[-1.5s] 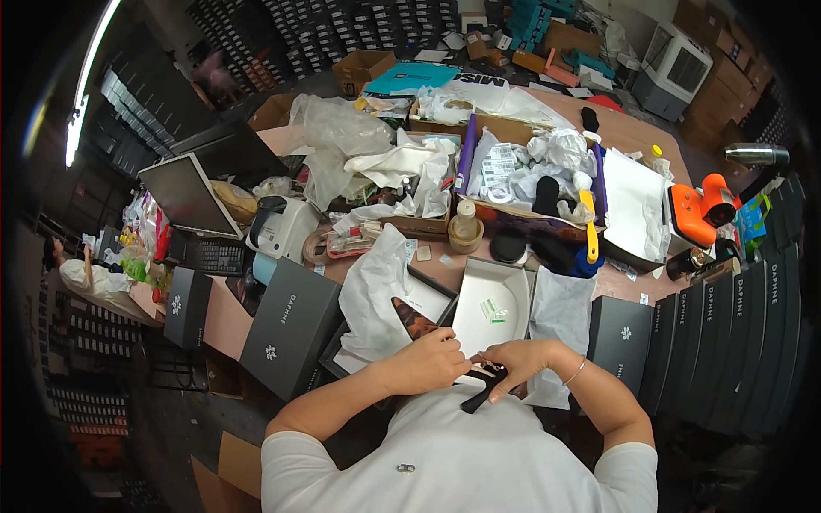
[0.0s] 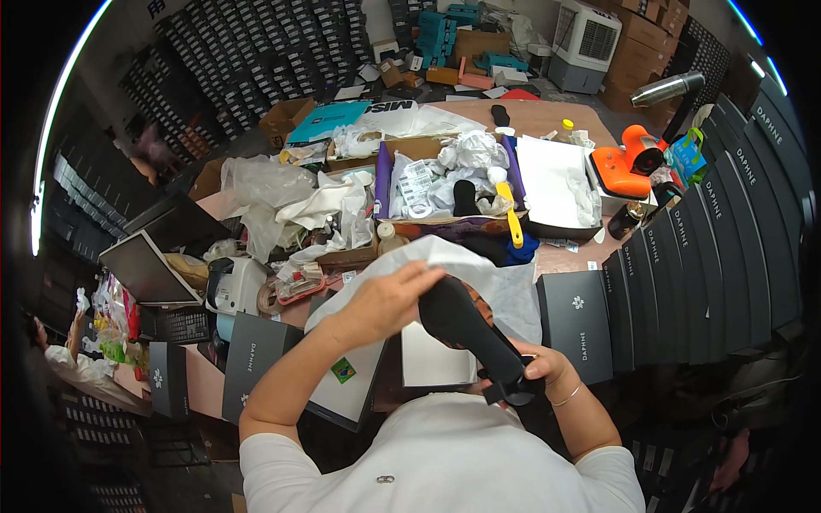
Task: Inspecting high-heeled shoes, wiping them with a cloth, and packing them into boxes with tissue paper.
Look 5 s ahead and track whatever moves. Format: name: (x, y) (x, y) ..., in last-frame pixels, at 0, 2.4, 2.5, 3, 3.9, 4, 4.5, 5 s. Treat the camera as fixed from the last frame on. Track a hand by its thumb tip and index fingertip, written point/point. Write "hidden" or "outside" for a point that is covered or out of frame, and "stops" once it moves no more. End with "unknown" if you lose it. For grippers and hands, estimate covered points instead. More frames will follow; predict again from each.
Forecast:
white tissue shoe bag: (443, 267) (443, 298) (461, 311) (414, 328) (439, 343) (424, 336) stops
shoe wrapped in white tissue: (520, 308) (520, 308) (520, 308) (520, 308) (507, 322) (508, 324) (489, 306) (471, 324)
left hand: (412, 306)/(439, 277) (455, 355)/(436, 322) (460, 363)/(444, 325) (437, 327)/(449, 315) (441, 349)/(441, 342) (453, 341)/(455, 334) (472, 321)/(488, 321) (432, 329)/(413, 291)
right hand: (528, 369)/(472, 342) (499, 327)/(483, 318) (498, 326)/(482, 317) (429, 380)/(427, 354) (537, 372)/(542, 361) (535, 374)/(539, 364) (451, 349)/(448, 337) (519, 350)/(506, 329)

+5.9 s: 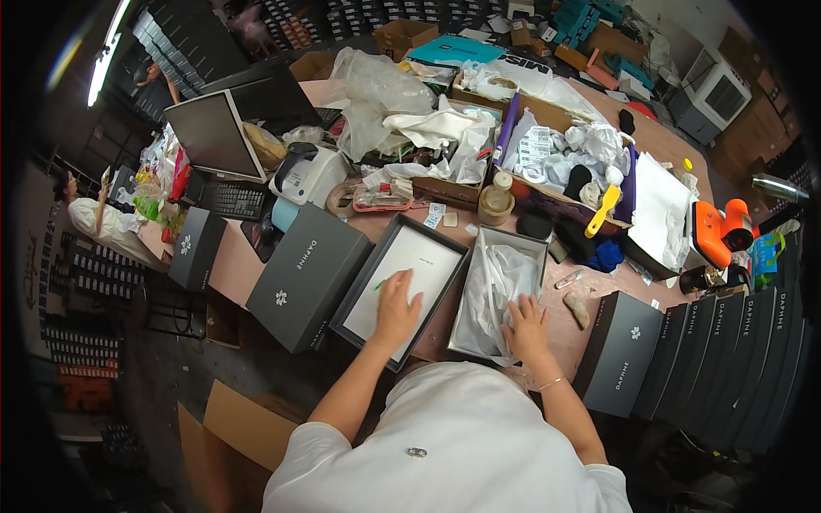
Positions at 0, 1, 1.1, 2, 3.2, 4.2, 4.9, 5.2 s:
gray shoebox base with white interior: (498, 295) (494, 311) (495, 310) (612, 347) hidden hidden hidden hidden
gray Daphne shoebox lid: (400, 290) (495, 303) (496, 301) (650, 350) stops
gray Daphne shoebox lid: (303, 276) (303, 276) (303, 276) (303, 274) (505, 288) (426, 279) (426, 270) (426, 270)
gray shoebox base with white interior: (331, 304) (331, 304) (331, 304) (333, 298) (552, 326) (556, 287) stops
white tissue shoe bag: hidden hidden hidden hidden (524, 339) (502, 317) (480, 279) (480, 301)
patterned high-heeled shoe: hidden hidden hidden hidden hidden (492, 320) (474, 279) (476, 299)
left hand: (428, 297)/(418, 274) (457, 313)/(452, 304) (457, 317)/(456, 313) (286, 262)/(268, 255) (434, 296)/(442, 290) (477, 282)/(459, 259) (412, 237)/(426, 230) (415, 253)/(429, 246)
right hand: (504, 328)/(512, 303) (518, 321)/(524, 315) (517, 323)/(522, 317) (386, 342)/(385, 319) (551, 337)/(543, 335) (501, 343)/(503, 339) (589, 305)/(592, 284) (543, 308)/(543, 288)

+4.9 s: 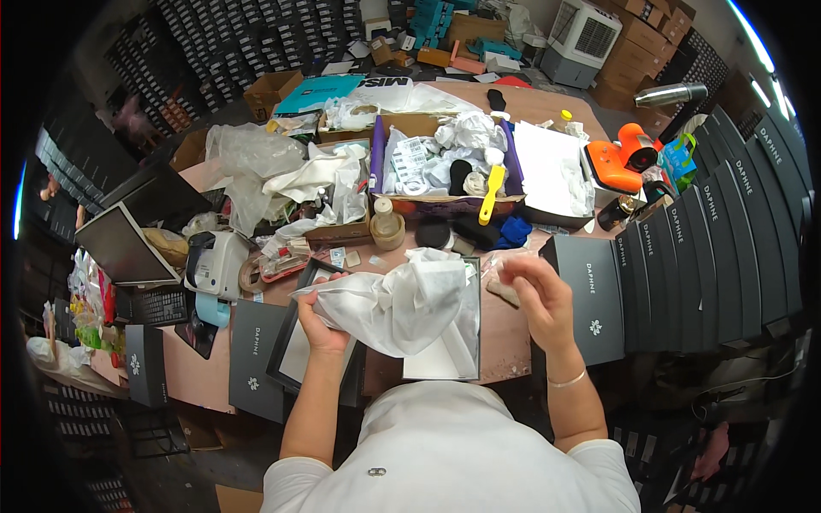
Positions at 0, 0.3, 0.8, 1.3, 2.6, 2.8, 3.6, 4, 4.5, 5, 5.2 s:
white tissue shoe bag: (391, 305) (398, 326) (383, 332) (413, 323) (382, 315) (380, 303) (390, 291) stops
patterned high-heeled shoe: (385, 308) (392, 326) (422, 319) (497, 329) (468, 294) (444, 305) (403, 342) (405, 344) (409, 341) (416, 342) (418, 344)
crumpled white paper wad: hidden hidden hidden hidden (453, 274) (430, 282) (437, 320) hidden hidden hidden hidden
white toe insert card: hidden hidden hidden hidden hidden hidden (395, 322) (418, 321) (460, 281) stops
left hand: (313, 292)/(325, 280) (322, 305)/(333, 294) (320, 310)/(334, 303) (362, 315)/(370, 314) (393, 328)/(386, 321) (392, 331)/(386, 315) (373, 319)/(405, 318) (376, 324)/(403, 320) (378, 309)/(403, 306) (399, 282)/(403, 283) (398, 283)/(404, 284)
right hand: (495, 291)/(491, 271) (457, 309)/(452, 291) (448, 339)/(446, 324) (504, 331)/(491, 310) (490, 330)/(505, 314) (461, 347)/(476, 330) (431, 325)/(432, 309) (437, 335)/(442, 330) (373, 307)/(386, 322) (390, 339)/(390, 323) (392, 349)/(397, 327)

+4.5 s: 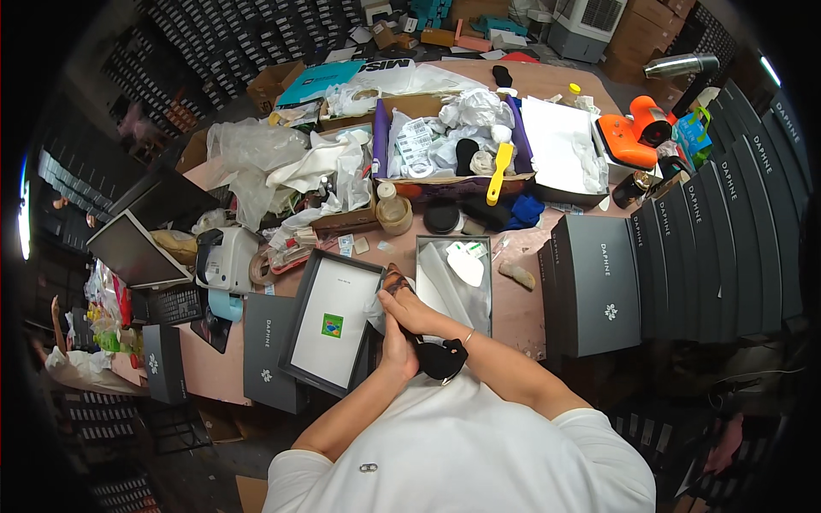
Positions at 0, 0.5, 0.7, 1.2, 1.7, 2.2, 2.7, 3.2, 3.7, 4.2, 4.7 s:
patterned high-heeled shoe: (418, 331) (425, 331) (427, 333) (438, 325) (426, 320) (418, 320) (422, 329) (418, 324) (425, 334) (393, 332) (423, 328)
crumpled white paper wad: hidden hidden hidden hidden hidden hidden hidden hidden hidden (431, 325) (418, 304)
white toe insert card: (467, 268) (467, 268) (467, 268) (460, 259) (448, 299) hidden hidden hidden (413, 312) (379, 315) hidden
left hand: (385, 300)/(411, 295) (404, 272)/(410, 272) (404, 272)/(411, 273) (410, 283)/(435, 281) (396, 298)/(431, 293) (382, 304)/(418, 299) (388, 319)/(415, 312) (386, 310)/(423, 312) (415, 316)/(430, 312) (380, 316)/(408, 320) (398, 308)/(431, 306)
right hand: (380, 297)/(396, 312) (396, 331)/(398, 314) (398, 341)/(404, 318) (462, 276)/(467, 266) (468, 310)/(463, 295) (435, 303)/(438, 279) (402, 324)/(402, 318) (451, 283)/(449, 271) (429, 312)/(426, 308) (433, 332)/(433, 312) (424, 316)/(426, 296)

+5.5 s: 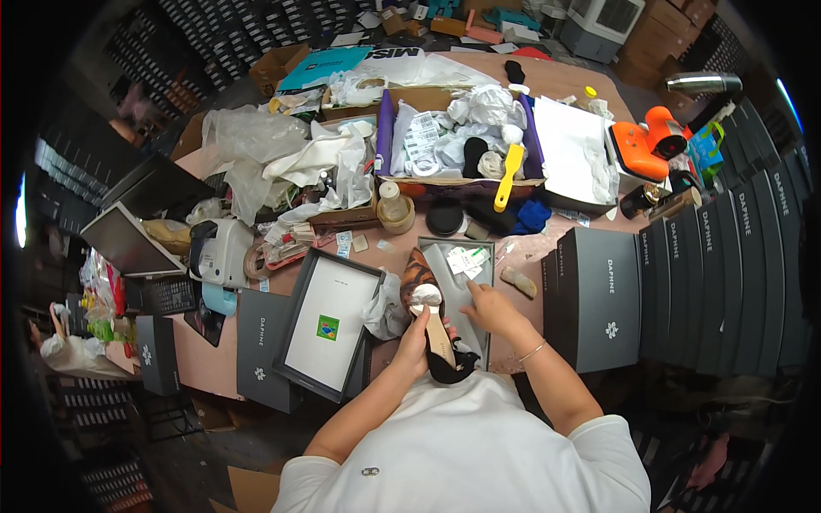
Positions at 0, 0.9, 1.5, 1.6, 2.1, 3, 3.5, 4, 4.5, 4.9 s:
patterned high-heeled shoe: (432, 321) (426, 304) (426, 287) stops
white tissue shoe bag: (472, 321) (473, 311) (432, 295) (421, 299) (441, 371) (465, 295) stops
patterned high-heeled shoe: hidden (473, 309) (428, 292) (423, 294) (470, 318) (445, 307) (408, 315) (432, 327) (421, 316) (438, 320)
crumpled white paper wad: hidden hidden hidden hidden hidden (443, 286) (458, 286) (458, 292) stops
left hand: (424, 306)/(441, 313) (458, 351)/(449, 341) (406, 321)/(426, 311) (389, 321)/(417, 308) (402, 380)/(413, 342) (421, 284)/(453, 292) (381, 296)/(414, 302) (406, 310)/(430, 311) (385, 307)/(425, 299) (392, 288)/(417, 285)
right hand: (460, 310)/(462, 279) (476, 304)/(465, 253) (461, 282)/(464, 264) (450, 302)/(452, 293) (482, 336)/(460, 299) (467, 374)/(471, 338) (460, 300)/(462, 281) (433, 316)/(432, 309) (411, 328)/(418, 303) (397, 293)/(408, 309)

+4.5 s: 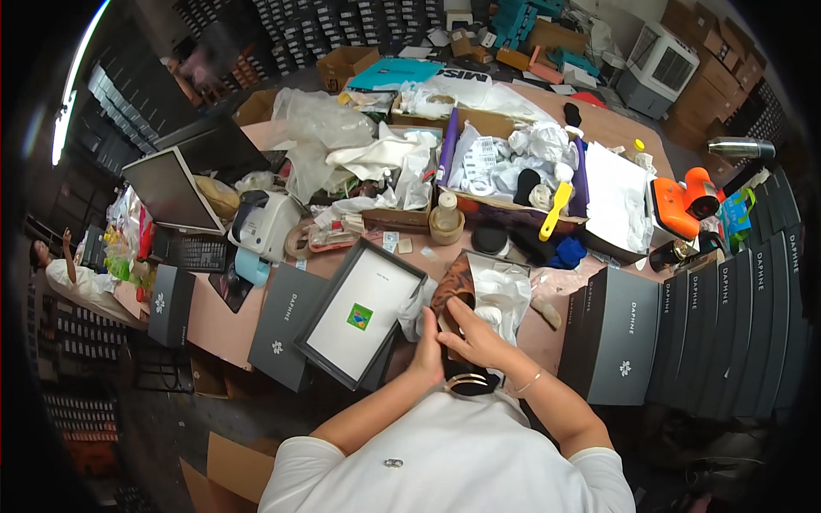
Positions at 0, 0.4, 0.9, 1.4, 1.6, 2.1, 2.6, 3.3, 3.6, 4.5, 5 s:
patterned high-heeled shoe: (455, 323) (470, 331) (459, 334) (436, 341) (445, 344) (463, 335) (458, 336) (456, 335) (451, 334) (465, 337) (512, 332)
crumpled white paper wad: (489, 315) (489, 315) (489, 315) (489, 315) (489, 315) (489, 315) (489, 315) (489, 315) (478, 323) (472, 311) (525, 303)
white toe insert card: hidden hidden hidden hidden hidden (463, 331) (459, 324) (454, 324) (449, 317) hidden hidden
left hand: (423, 308)/(461, 309) (435, 290)/(456, 294) (438, 259)/(454, 267) (420, 280)/(440, 288) (432, 282)/(455, 291) (431, 310)/(463, 316) (426, 309)/(460, 314) (427, 313)/(459, 319) (451, 332)/(457, 324) (448, 319)/(472, 331) (491, 314)/(516, 324)
right hand: (445, 331)/(454, 311) (439, 297)/(443, 315) (418, 310)/(434, 317) (429, 345)/(435, 341) (496, 319)/(496, 311) (460, 348)/(468, 347) (463, 349)/(467, 346) (454, 348)/(460, 343) (468, 319)/(473, 312) (458, 318)/(475, 275) (517, 354)/(506, 333)

